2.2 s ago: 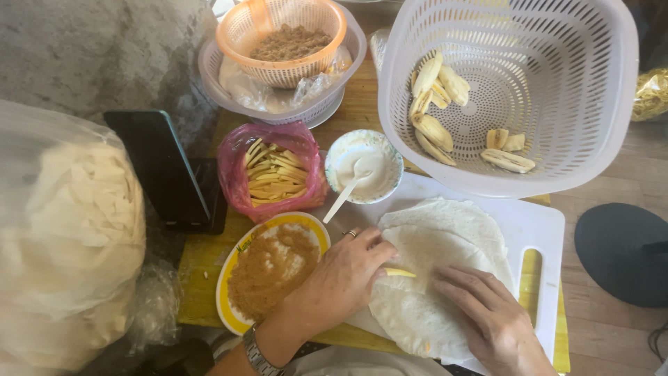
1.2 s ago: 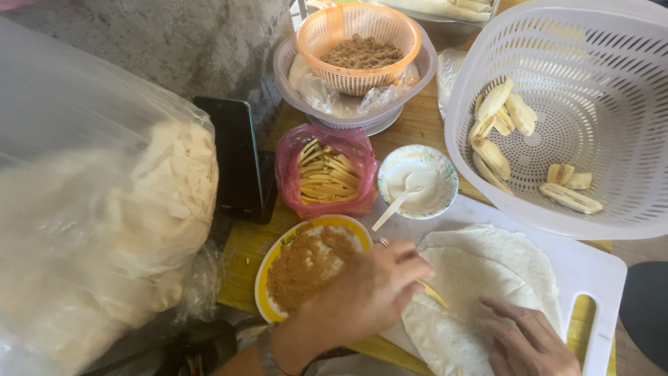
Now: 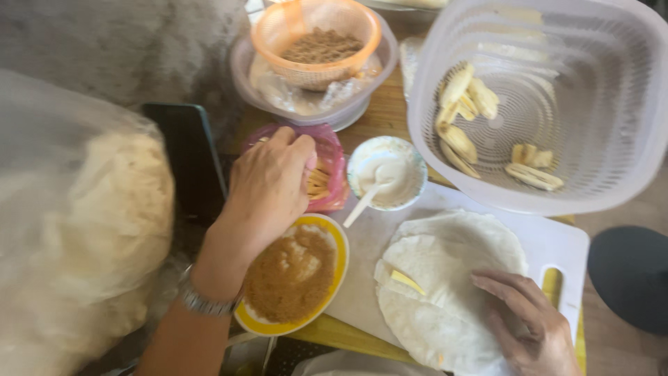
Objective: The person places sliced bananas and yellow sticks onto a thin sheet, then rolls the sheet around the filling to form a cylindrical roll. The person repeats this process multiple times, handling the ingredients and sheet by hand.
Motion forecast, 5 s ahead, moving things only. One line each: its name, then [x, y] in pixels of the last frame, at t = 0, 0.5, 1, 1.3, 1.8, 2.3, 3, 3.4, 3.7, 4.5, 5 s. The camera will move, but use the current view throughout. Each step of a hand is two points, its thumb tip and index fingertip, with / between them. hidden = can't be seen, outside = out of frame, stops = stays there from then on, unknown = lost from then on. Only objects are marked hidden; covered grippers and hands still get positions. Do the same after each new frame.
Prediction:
pink plastic bag of yellow sticks: [318, 175] [318, 175] [318, 175] [318, 175] [318, 175] [318, 175] [318, 175] [303, 166] [307, 165] [320, 164] [318, 164]
yellow cheese stick: hidden [509, 314] [484, 328] [481, 326] [487, 323] [483, 320] [482, 311] stops
left hand: [302, 168]/[306, 163] [512, 320]/[523, 317] [473, 316]/[493, 313] [467, 320]/[495, 309] [465, 317]/[487, 312] [305, 177]/[315, 165] [284, 164]/[288, 159] [272, 152]/[276, 134] [277, 139]/[282, 130] [304, 139]/[314, 132] [308, 138]/[317, 130]
right hand: [490, 311]/[477, 279] [554, 326]/[531, 299] [510, 346]/[524, 321] [511, 341]/[521, 328] [519, 341]/[526, 328] [502, 333]/[507, 322] [485, 306]/[487, 292] [492, 283]/[489, 268] [503, 279]/[502, 266] [512, 291]/[512, 276] [509, 288]/[509, 274]

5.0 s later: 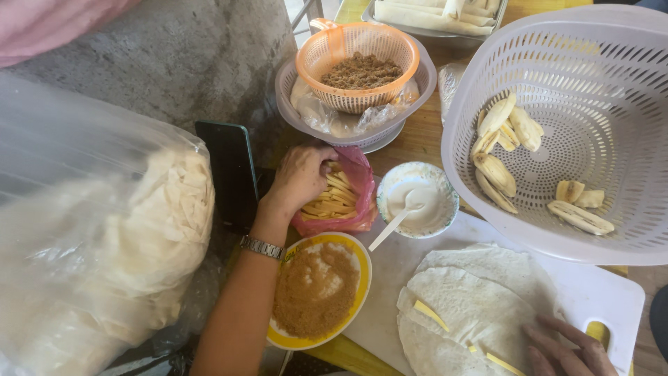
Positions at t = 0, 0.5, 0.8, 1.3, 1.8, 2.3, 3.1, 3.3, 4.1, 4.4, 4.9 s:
pink plastic bag of yellow sticks: [333, 192] [331, 192] [335, 189] [326, 182] [330, 174] [328, 176] [321, 184] [322, 183] [329, 189] [329, 188] [339, 191]
small bowl of white paste: [417, 200] [417, 200] [417, 200] [417, 200] [417, 200] [417, 200] [425, 206] [428, 214] stops
white plastic spoon: [398, 219] [398, 219] [398, 219] [398, 219] [398, 219] [398, 219] [398, 221] [405, 230] stops
left hand: [324, 166]/[334, 158] [323, 159]/[333, 157] [326, 188]/[326, 179] [314, 188]/[307, 165] [295, 158]/[294, 140] [330, 208]/[333, 199] [362, 214]/[368, 194] [361, 207]/[366, 192] [349, 204]/[364, 197] [347, 201]/[360, 197] [357, 188]/[367, 182]
right hand: [535, 346]/[535, 331] [533, 342]/[531, 328] [546, 324]/[534, 308] [545, 322]/[531, 314] [533, 345]/[531, 335] [530, 345]/[531, 334] [527, 349]/[526, 336] [526, 346]/[527, 334] [524, 353]/[528, 337] [522, 348]/[526, 338] [526, 355]/[525, 339]

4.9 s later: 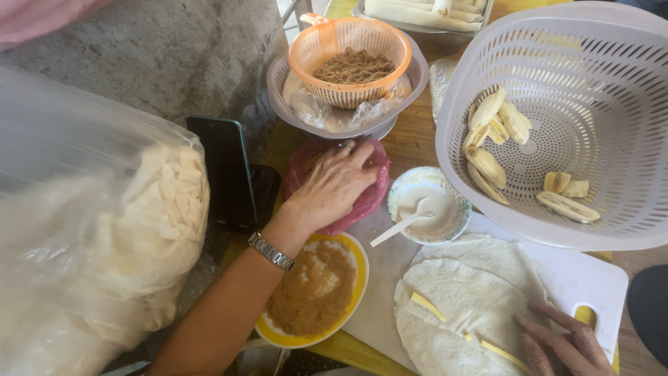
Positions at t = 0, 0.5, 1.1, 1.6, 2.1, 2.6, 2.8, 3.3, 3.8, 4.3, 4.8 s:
short yellow cheese stick: hidden hidden [349, 186] [454, 321] [457, 324] [463, 330] [462, 331] [460, 337] stops
banana slice: [515, 121] [515, 121] [515, 121] [515, 121] [515, 121] [515, 121] [515, 121] [523, 131] [555, 117] [368, 266] [323, 325]
left hand: [364, 179]/[373, 173] [361, 182]/[368, 172] [360, 190]/[360, 180] [471, 323]/[469, 311] [467, 325]/[464, 313] [473, 330]/[479, 317] [485, 337]/[491, 320] [525, 149]/[574, 127] [612, 126]/[606, 114] [393, 313]/[395, 277] [333, 372]/[321, 341]
right hand: [527, 337]/[526, 322] [527, 339]/[525, 325] [522, 351]/[526, 322] [506, 353]/[517, 332] [489, 346]/[496, 331] [493, 347]/[506, 333] [505, 349]/[513, 335] [589, 294]/[630, 252] [596, 273]/[631, 237] [581, 330]/[605, 300] outside/[544, 349]

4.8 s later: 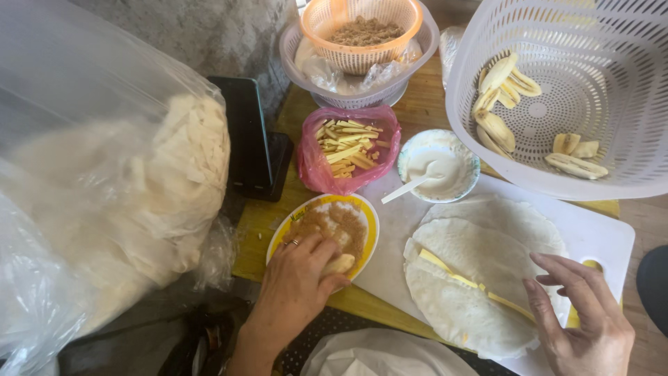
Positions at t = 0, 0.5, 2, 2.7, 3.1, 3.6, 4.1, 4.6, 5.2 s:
banana slice: [334, 265] [328, 251] [447, 262] [437, 251] stops
banana slice: [576, 166] [576, 166] [576, 166] [576, 166] [576, 166] [576, 166] [576, 166] [581, 156] [561, 242]
left hand: [345, 280]/[334, 254] [350, 258]/[341, 236] [444, 254]/[459, 243] [425, 240]/[443, 233] [425, 235]/[441, 231] [430, 236]/[445, 230] [533, 110]/[561, 101] [578, 132]/[620, 129] [576, 217]/[579, 201]
right hand: [528, 283]/[539, 256] [558, 301]/[563, 284] [466, 278]/[473, 250] [463, 263]/[462, 241] [468, 259]/[460, 240] [466, 267]/[464, 247] [473, 255]/[479, 242] [551, 256]/[560, 236] [562, 277]/[564, 245]

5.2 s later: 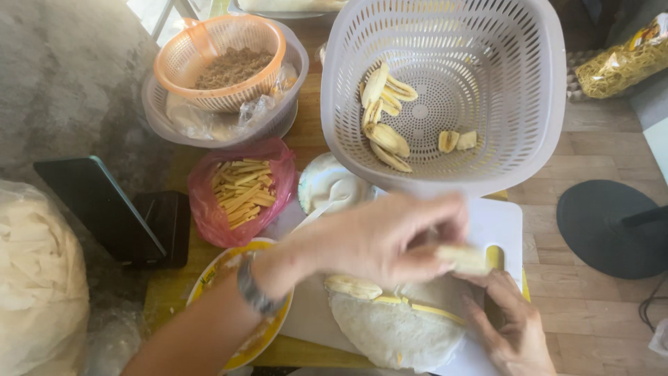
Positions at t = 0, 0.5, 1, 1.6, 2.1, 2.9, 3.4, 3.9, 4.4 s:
banana slice: [354, 286] [354, 286] [354, 286] hidden hidden hidden [366, 292] stops
banana slice: [459, 257] [304, 282] [250, 302] [403, 307] [414, 300] [407, 296] [396, 291] [390, 295] [384, 295]
left hand: [439, 266]/[440, 248] [303, 298]/[291, 281] [244, 324]/[231, 303] [392, 324]/[400, 306] [398, 317]/[410, 294] [386, 308]/[397, 286] [357, 304]/[363, 288] [357, 305]/[361, 289] [361, 299]/[365, 286]
right hand: [463, 300]/[457, 268] [449, 310]/[445, 281] [443, 312]/[440, 285] [447, 330]/[447, 287] [428, 327]/[433, 293] [413, 313]/[418, 285] [409, 308]/[410, 284] [407, 315]/[400, 288] [409, 317]/[396, 288]

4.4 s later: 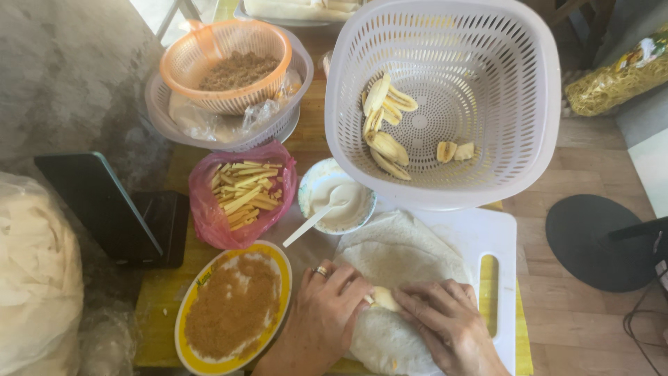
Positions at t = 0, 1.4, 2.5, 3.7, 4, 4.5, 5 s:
banana slice: [367, 298] [357, 287] [357, 287] hidden hidden hidden hidden
banana slice: [386, 299] [400, 294] [404, 297] [403, 315] stops
small banana slice: [390, 113] hidden [422, 92] [401, 334] [401, 328] [395, 317] [400, 325]
left hand: [364, 302]/[369, 288] [395, 120]/[423, 97] [424, 75]/[436, 65] [390, 349]/[392, 335] [383, 334]/[395, 325] [373, 314]/[388, 307] [375, 329]/[388, 314]
right hand: [411, 321]/[399, 291] [423, 312]/[416, 287] [430, 314]/[423, 289] [416, 352]/[413, 320] [412, 343]/[409, 317] [405, 328]/[400, 300] [424, 333]/[420, 304]

